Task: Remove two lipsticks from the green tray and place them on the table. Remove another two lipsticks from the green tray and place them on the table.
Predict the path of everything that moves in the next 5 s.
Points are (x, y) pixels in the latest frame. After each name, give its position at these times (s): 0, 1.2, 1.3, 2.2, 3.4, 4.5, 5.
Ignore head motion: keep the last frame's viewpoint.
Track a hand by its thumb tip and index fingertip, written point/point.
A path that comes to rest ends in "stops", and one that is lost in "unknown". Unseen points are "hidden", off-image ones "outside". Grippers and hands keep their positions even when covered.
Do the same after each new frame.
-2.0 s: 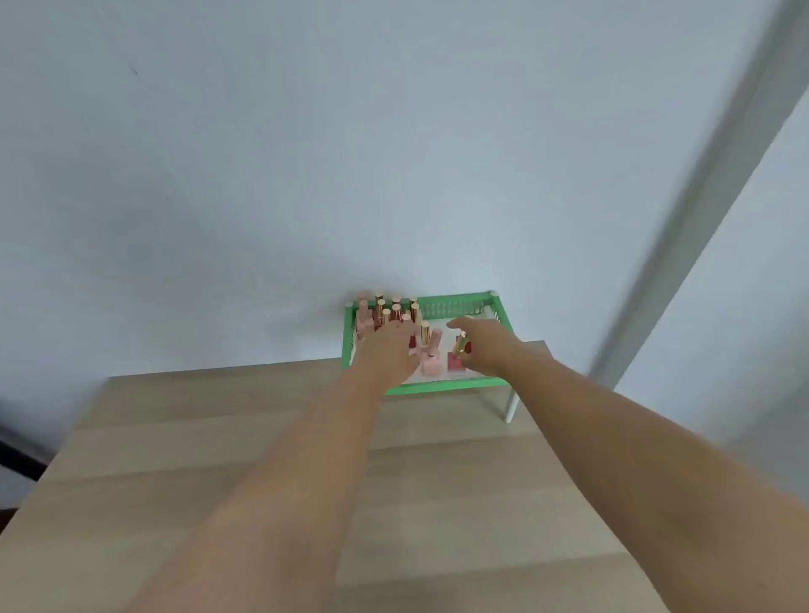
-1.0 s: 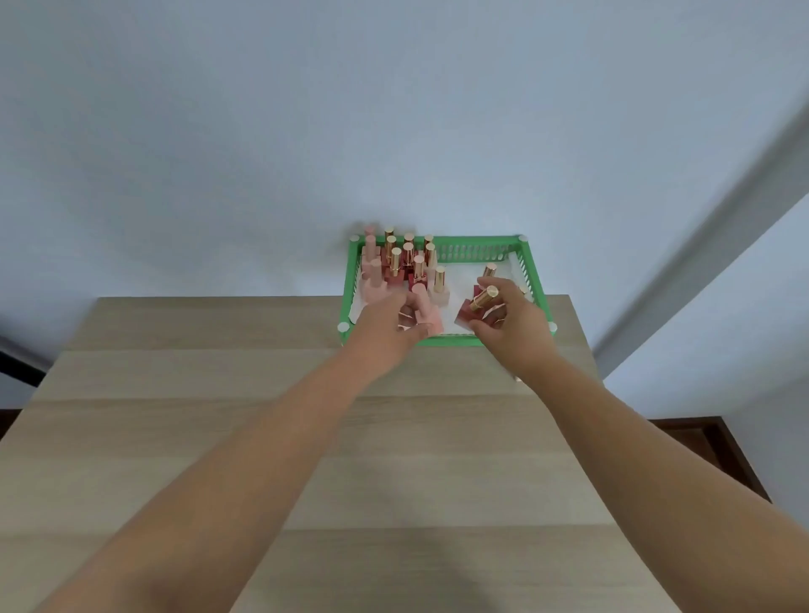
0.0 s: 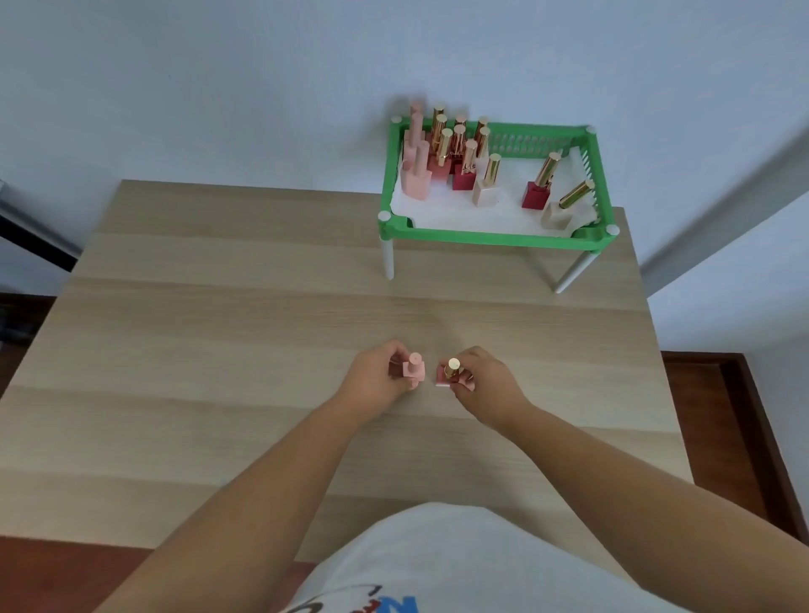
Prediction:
dark red lipstick with gold cap: (540, 186) (540, 186) (540, 186) (541, 184) (520, 385) (503, 401) hidden
light pink lipstick with gold cap: (564, 209) (564, 209) (564, 209) (560, 210) (558, 373) (553, 403) (553, 403)
left hand: (414, 386)/(413, 367) (454, 317)/(456, 271) (472, 290)/(473, 250) (545, 202)/(544, 183) (517, 400)/(522, 386) (424, 412)/(421, 392) (414, 387)/(411, 369)
right hand: (458, 386)/(443, 369) (530, 325)/(540, 280) (546, 302)/(557, 260) (565, 218)/(569, 189) (551, 387)/(555, 372) (536, 400)/(547, 348) (415, 377)/(406, 346)

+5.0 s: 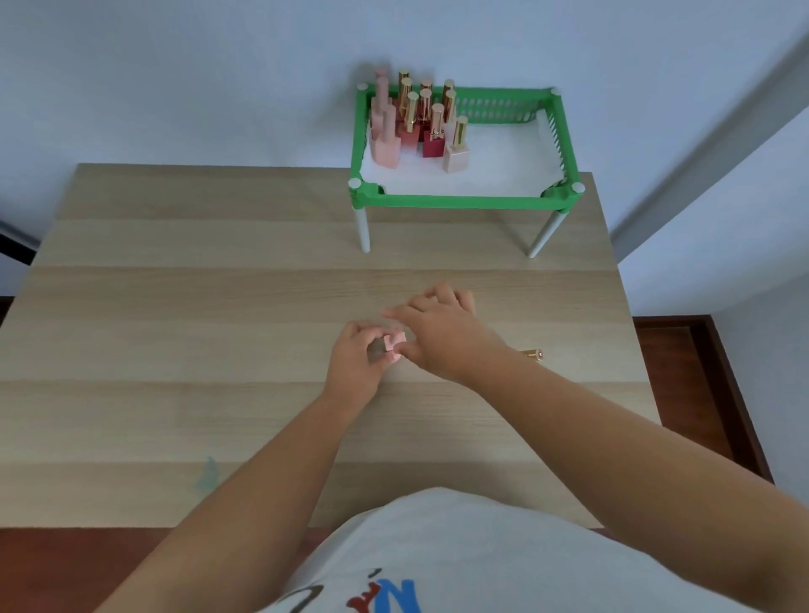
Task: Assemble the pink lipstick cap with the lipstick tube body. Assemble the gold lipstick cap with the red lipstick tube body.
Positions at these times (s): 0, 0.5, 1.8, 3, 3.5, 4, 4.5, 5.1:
pink lipstick with pink cap: (394, 344) (374, 347) (375, 333) (381, 340) (382, 345) (381, 350) (374, 340) (366, 339)
left hand: (396, 354)/(392, 336) (370, 357)/(370, 332) (374, 341)/(377, 310) (383, 346)/(387, 317) (386, 348)/(390, 318) (383, 350)/(389, 320) (377, 343)/(382, 318) (371, 345)/(373, 327)
right hand: (395, 340)/(385, 311) (400, 344)/(394, 330) (408, 319)/(410, 312) (418, 343)/(417, 310) (420, 349)/(419, 313) (425, 342)/(419, 325) (417, 334)/(411, 312) (426, 338)/(417, 326)

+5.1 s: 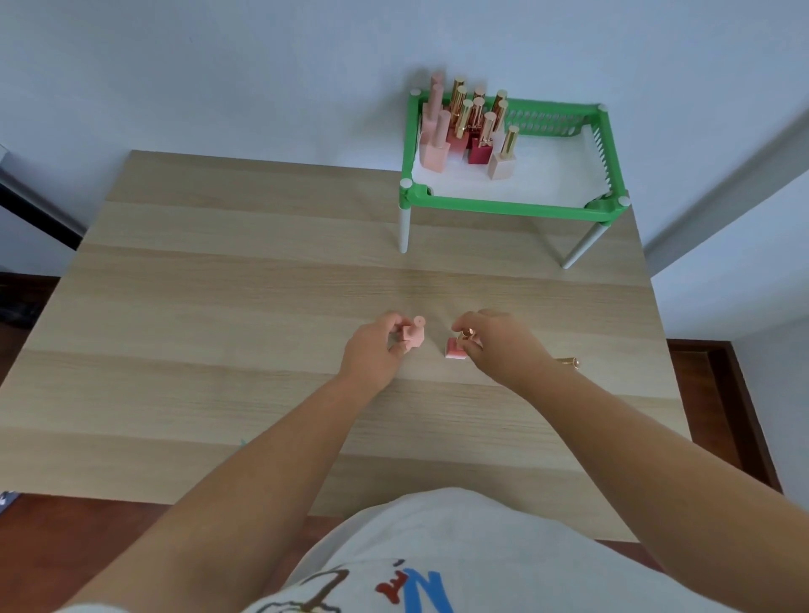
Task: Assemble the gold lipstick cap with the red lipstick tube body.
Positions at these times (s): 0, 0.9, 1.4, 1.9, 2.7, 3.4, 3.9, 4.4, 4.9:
red lipstick with gold cap: (459, 344) (444, 370) (449, 345) (465, 309) (475, 302) stops
left hand: (406, 342)/(409, 325) (443, 383)/(443, 368) (442, 361)/(441, 333) (454, 323)/(455, 292) (463, 317)/(465, 283) (466, 316)/(469, 284) (469, 314)/(472, 281) (465, 317)/(469, 285) (469, 321)/(471, 288)
right hand: (464, 339)/(454, 327) (462, 368)/(452, 356) (484, 347)/(471, 334) (503, 295)/(499, 289) (517, 313)/(513, 292) (511, 317)/(511, 287) (512, 321)/(508, 286) (503, 327)/(501, 283) (503, 324)/(505, 281)

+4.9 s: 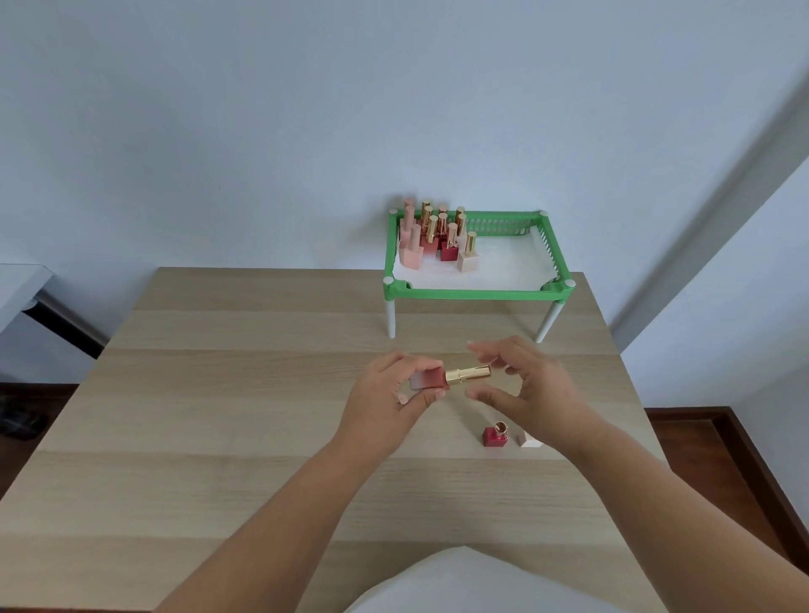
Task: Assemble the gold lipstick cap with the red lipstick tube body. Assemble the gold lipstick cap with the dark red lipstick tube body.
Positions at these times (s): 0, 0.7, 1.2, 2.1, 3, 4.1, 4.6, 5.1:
red lipstick with gold cap: (446, 377) (454, 397) (448, 420) stops
dark red lipstick with gold cap: (494, 435) (494, 435) (494, 435) (489, 430) (468, 450) (456, 420) (457, 407) (459, 403)
left hand: (444, 390)/(442, 362) (450, 411)/(448, 388) (445, 484)/(444, 466) (475, 478)/(469, 441) (466, 466)/(466, 444) (452, 430)/(453, 406) (452, 419)/(455, 397) (454, 413)/(459, 392)
right hand: (471, 390)/(469, 354) (475, 395)/(472, 387) (452, 410)/(446, 403) (489, 438)/(488, 424) (495, 453)/(482, 440) (478, 431)/(476, 402) (488, 411)/(482, 403) (490, 414)/(483, 402)

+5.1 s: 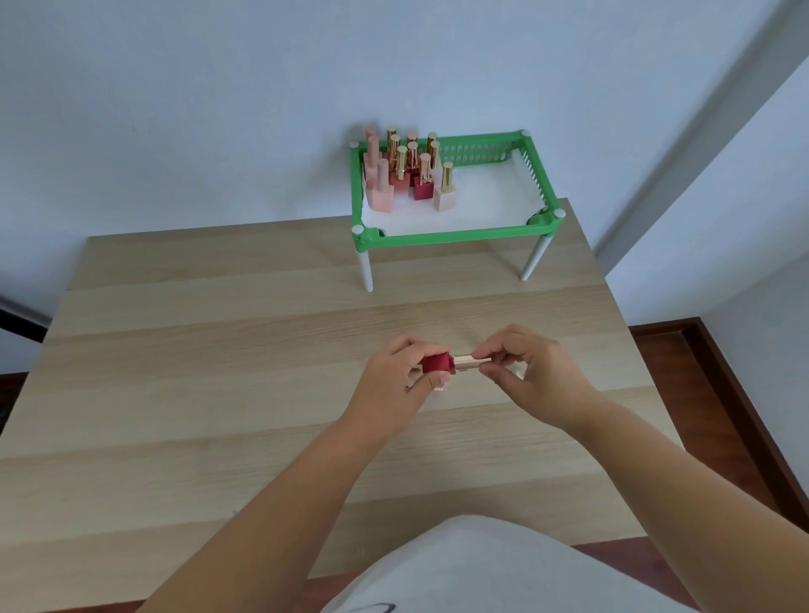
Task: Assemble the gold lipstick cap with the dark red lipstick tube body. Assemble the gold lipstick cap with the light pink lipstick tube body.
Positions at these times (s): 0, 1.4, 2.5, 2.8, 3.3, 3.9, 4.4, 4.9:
dark red lipstick with gold cap: (451, 363) (445, 363) (455, 376) (467, 374) (472, 370) stops
light pink lipstick with gold cap: hidden hidden (516, 388) (516, 388) (516, 388) (530, 392) (526, 407) (521, 416)
left hand: (445, 372)/(449, 348) (443, 372)/(445, 349) (446, 404)/(437, 361) (440, 426)/(437, 397) (460, 433)/(457, 410) (511, 424)/(501, 392) (515, 422)/(511, 408) (502, 419)/(504, 407)
right hand: (484, 368)/(475, 357) (471, 356)/(467, 355) (477, 363)/(470, 349) (469, 368)/(466, 360) (490, 354)/(491, 334) (539, 386)/(528, 376) (532, 404)/(533, 395) (544, 414)/(535, 403)

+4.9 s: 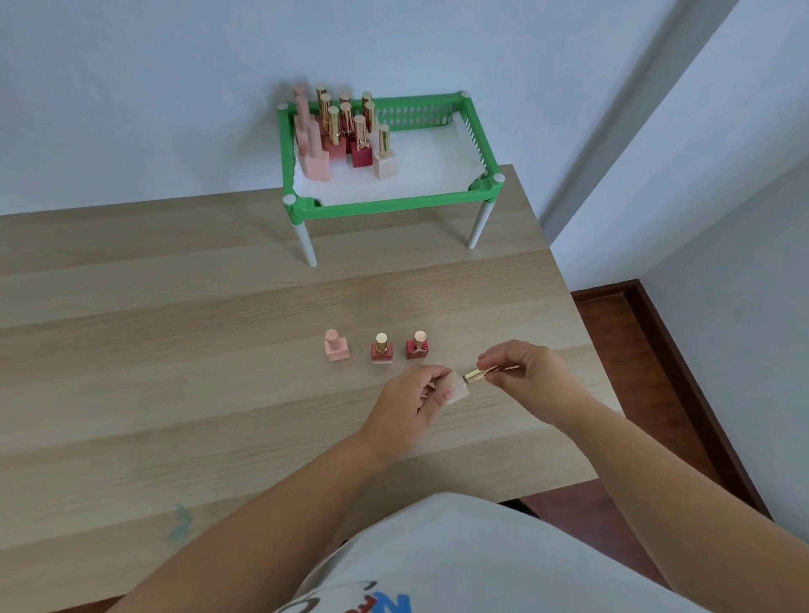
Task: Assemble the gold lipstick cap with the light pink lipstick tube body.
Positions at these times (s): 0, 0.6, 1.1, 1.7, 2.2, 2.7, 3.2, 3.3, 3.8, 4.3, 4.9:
light pink lipstick with gold cap: (464, 382) (464, 357) (465, 339) (475, 344) (478, 352) (484, 351) stops
left hand: (448, 386)/(451, 374) (444, 361)/(446, 344) (440, 350)/(441, 327) (448, 353)/(450, 332) (453, 360)/(452, 339) (459, 359)/(456, 339) (462, 355)/(458, 334) (462, 354)/(458, 333) (463, 353)/(457, 334) (466, 351)/(461, 331) (467, 356)/(459, 338)
right hand: (488, 379)/(479, 368) (484, 346)/(481, 343) (490, 346)/(483, 320) (492, 338)/(484, 320) (493, 349)/(485, 335) (501, 348)/(489, 334) (499, 345)/(487, 330) (500, 347)/(485, 321) (501, 346)/(485, 321) (501, 350)/(483, 316) (499, 342)/(486, 333)

